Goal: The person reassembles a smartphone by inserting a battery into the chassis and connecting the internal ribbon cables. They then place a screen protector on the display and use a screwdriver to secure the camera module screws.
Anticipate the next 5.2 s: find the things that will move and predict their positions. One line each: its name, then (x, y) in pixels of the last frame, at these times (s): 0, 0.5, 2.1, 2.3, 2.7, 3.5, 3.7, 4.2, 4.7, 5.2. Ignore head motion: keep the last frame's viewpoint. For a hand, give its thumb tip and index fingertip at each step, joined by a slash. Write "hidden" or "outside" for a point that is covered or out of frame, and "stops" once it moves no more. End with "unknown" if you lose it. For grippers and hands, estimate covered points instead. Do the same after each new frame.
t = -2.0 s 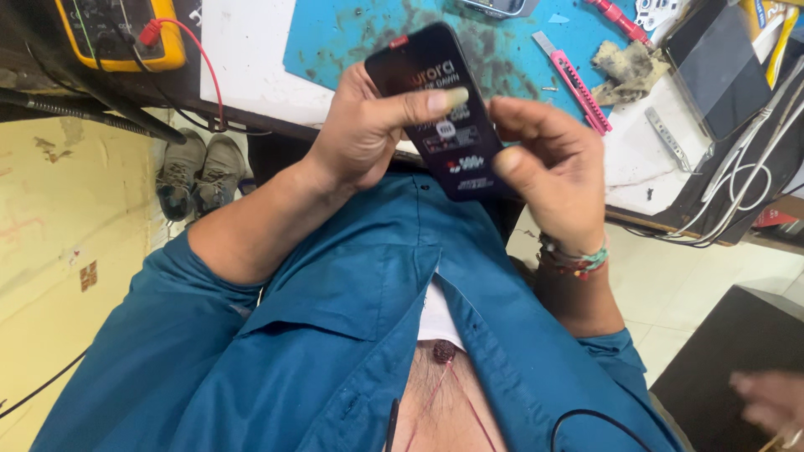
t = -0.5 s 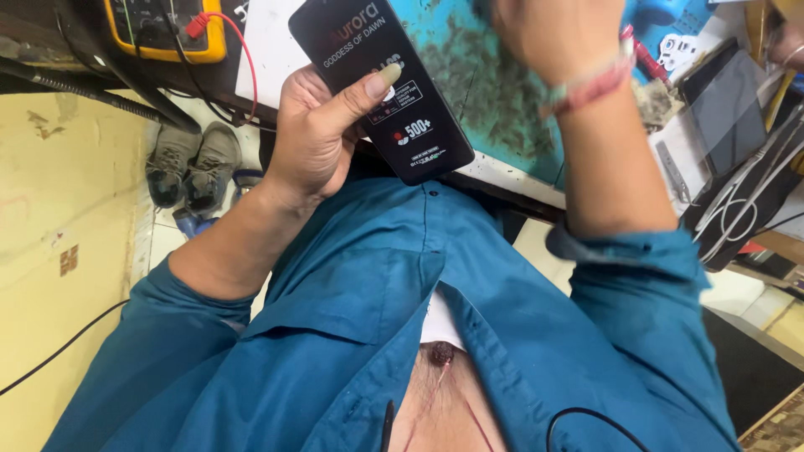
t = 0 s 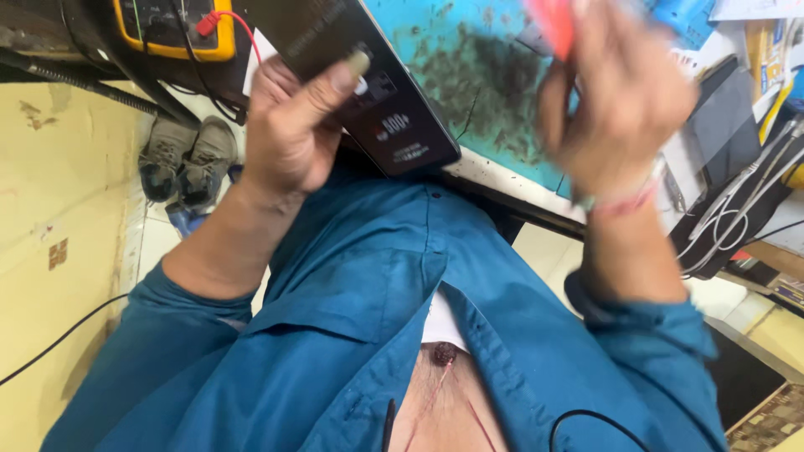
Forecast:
smartphone with open back: (361, 69) (465, 99) (472, 91) (474, 91) (483, 95) (481, 102) (478, 96) (485, 88) stops
red and orange display box: (550, 25) (510, 96) stops
left hand: (351, 74)/(359, 56) (460, 117)/(457, 69) (443, 131)/(469, 22) (441, 132)/(466, 21) (439, 126)/(450, 18) (437, 125)/(451, 30) (437, 125)/(458, 28) (431, 122)/(453, 46) (440, 125)/(461, 45) (436, 120)/(461, 44)
right hand: (561, 82)/(572, 36) (503, 155)/(515, 131) unknown

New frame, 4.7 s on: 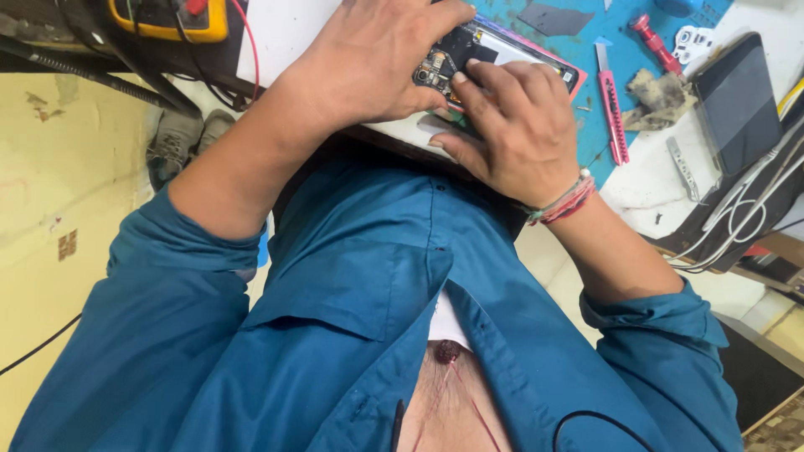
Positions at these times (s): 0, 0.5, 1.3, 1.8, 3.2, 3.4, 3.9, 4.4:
smartphone with open back: (490, 63) (487, 62) (487, 84) (494, 107) (524, 75) (536, 75) (564, 105) (569, 89)
black inner phone frame: (490, 60) (487, 62) (487, 82) (495, 105) hidden hidden hidden hidden
left hand: (440, 104)/(465, 15) (436, 98)/(464, 14) (436, 112)/(461, 20) (436, 129)/(449, 61) (474, 64)/(494, 47) (475, 79)/(498, 38) (525, 94)/(555, 78) (539, 106)/(586, 45)
right hand: (438, 137)/(463, 78) (430, 156)/(453, 88) (498, 147)/(557, 71) (517, 148)/(543, 114) (553, 114)/(584, 82) (564, 109)/(590, 85) (571, 109)/(598, 87) (586, 121)/(620, 91)

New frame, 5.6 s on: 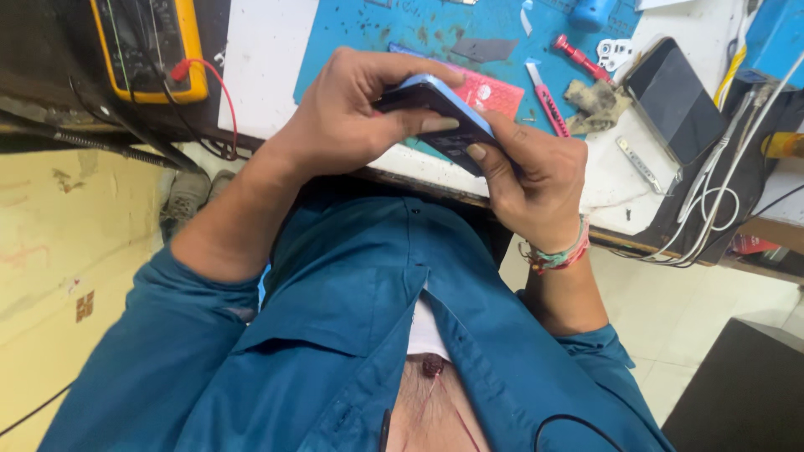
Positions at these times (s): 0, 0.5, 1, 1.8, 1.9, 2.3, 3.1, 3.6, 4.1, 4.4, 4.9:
smartphone with open back: (442, 119) (448, 119) (457, 123) (481, 133) (479, 137) (456, 161) (459, 172) (459, 159) (462, 159) (430, 132) (419, 129)
left hand: (434, 127)/(448, 93) (437, 124)/(447, 104) (419, 107)/(424, 92) (433, 130)/(459, 113) (433, 130)/(464, 121) (449, 174)/(470, 122) (469, 206)/(490, 188) (462, 190)/(489, 170) (460, 197)/(478, 191) (441, 155)/(468, 109) (429, 149)/(460, 115)
right hand: (476, 143)/(483, 109) (474, 139)/(487, 104) (496, 143)/(512, 110) (501, 149)/(521, 130) (500, 148)/(518, 133) (495, 159)/(500, 153) (496, 152)/(512, 96) (496, 144)/(502, 105) (485, 152)/(496, 131) (476, 160)/(510, 86) (438, 164)/(449, 142)

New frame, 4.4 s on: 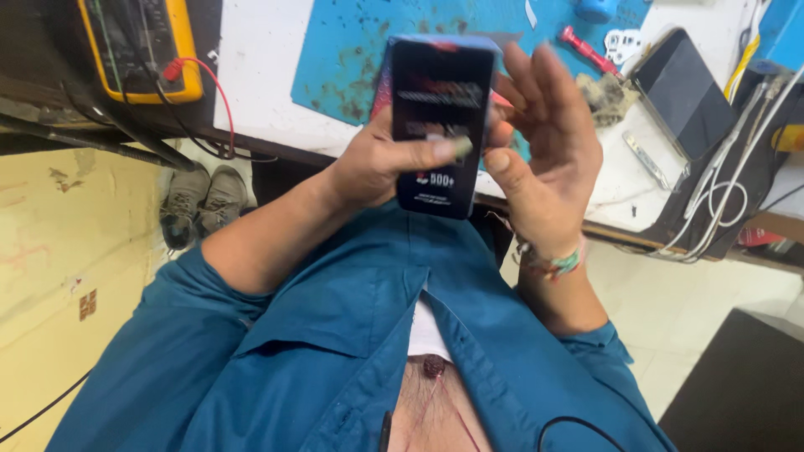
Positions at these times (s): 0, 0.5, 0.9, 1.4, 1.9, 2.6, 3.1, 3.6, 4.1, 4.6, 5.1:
smartphone with open back: (441, 128) (430, 125) (431, 109) (451, 115) (452, 103) (418, 83) stops
black inner phone frame: hidden hidden hidden (451, 109) (461, 102) (412, 78) stops
red screwdriver: (588, 51) (588, 51) (588, 51) (588, 51) (591, 34) (502, 67) outside (475, 13) (467, 46) (466, 54) (452, 61)
left hand: (451, 150)/(479, 102) (439, 144)/(471, 109) (431, 128)/(456, 84) (344, 87)/(395, 19) (450, 159)/(454, 59) (441, 107)/(432, 82) (377, 71)/(365, 56) (387, 74)/(372, 46) (394, 83)/(389, 72) (399, 83)/(392, 71) (390, 84)/(394, 69)
right hand: (488, 157)/(525, 79) (448, 160)/(459, 136) (459, 171)/(467, 144) (499, 158)/(491, 131) (593, 63)/(598, 37) (496, 78)/(566, 22) (443, 5)/outside (459, 26)/outside (457, 58)/(503, 14) (452, 67)/(501, 27) (443, 69)/(483, 27)

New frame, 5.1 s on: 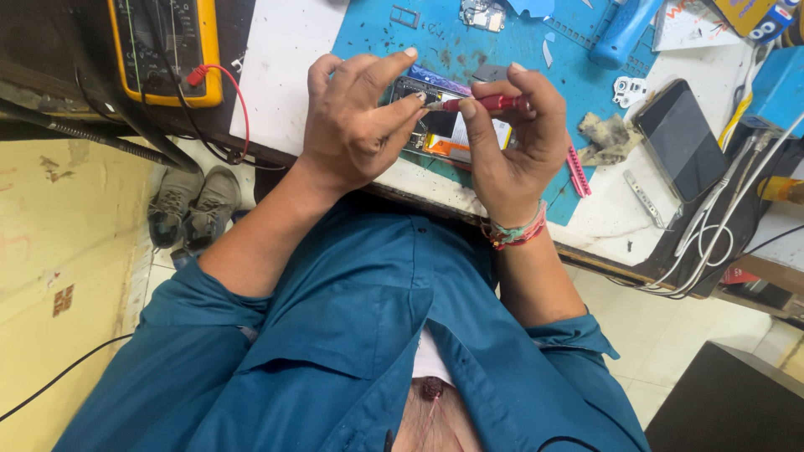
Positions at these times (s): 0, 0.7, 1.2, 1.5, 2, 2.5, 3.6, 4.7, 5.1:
smartphone with open back: (452, 124) (445, 120) (444, 120) (442, 121) (457, 133) (456, 135) (455, 131) (515, 141) (515, 141)
black inner phone frame: (447, 123) (440, 119) (439, 119) (438, 120) (453, 128) (453, 129) (452, 127) (519, 142) (519, 142)
red screwdriver: (485, 104) (480, 93) (460, 93) (455, 96) (468, 94) (467, 92) (465, 95) (549, 262) (546, 133)
left hand: (412, 112)/(418, 98) (432, 141)/(415, 100) (431, 140)/(418, 110) (431, 139)/(418, 110) (433, 144)/(420, 110) (440, 162)/(420, 114) (439, 160)/(422, 115) (390, 296)/(383, 258) (354, 270)/(330, 272)
right hand: (469, 105)/(515, 73) (481, 100)/(512, 57) (466, 95)/(480, 55) (452, 93)/(462, 64) (453, 96)/(480, 89) (455, 104)/(486, 90) (449, 93)/(482, 92) (528, 282)/(534, 242) (505, 142)/(546, 102)

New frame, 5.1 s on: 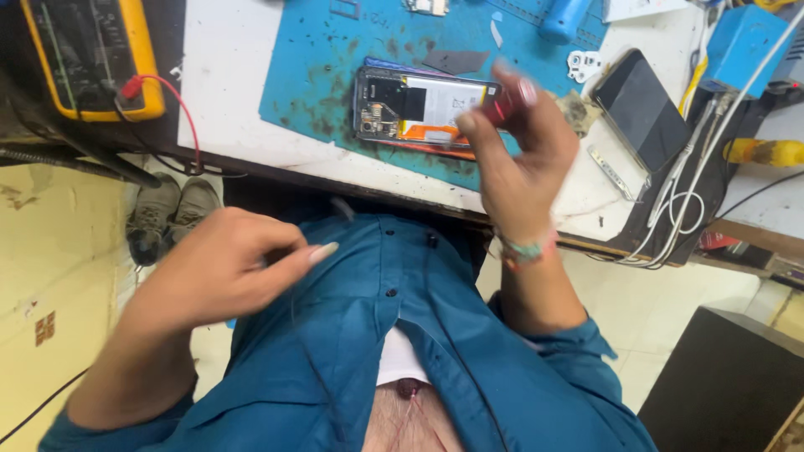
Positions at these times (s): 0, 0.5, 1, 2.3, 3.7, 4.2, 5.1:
smartphone with open back: (425, 110) (425, 110) (425, 110) (454, 105) (454, 104) (453, 110) (442, 102)
black inner phone frame: (422, 108) (422, 108) (422, 108) (454, 105) (454, 104) (451, 108) (442, 102)
red screwdriver: (505, 103) (385, 30) (470, 69) (575, 91) (564, 83) (548, 88) (363, 19)
left hand: (322, 262)/(299, 265) (349, 101)/(330, 69) (395, 93)/(387, 80) (434, 147)/(431, 102) (438, 149)/(433, 105) (441, 152)/(438, 107) (389, 134)/(370, 139)
right hand: (469, 117)/(507, 71) (381, 33)/outside (460, 74)/(504, 48) (576, 97)/(624, 63) (555, 85)/(599, 92) (556, 64)/(586, 81) outside

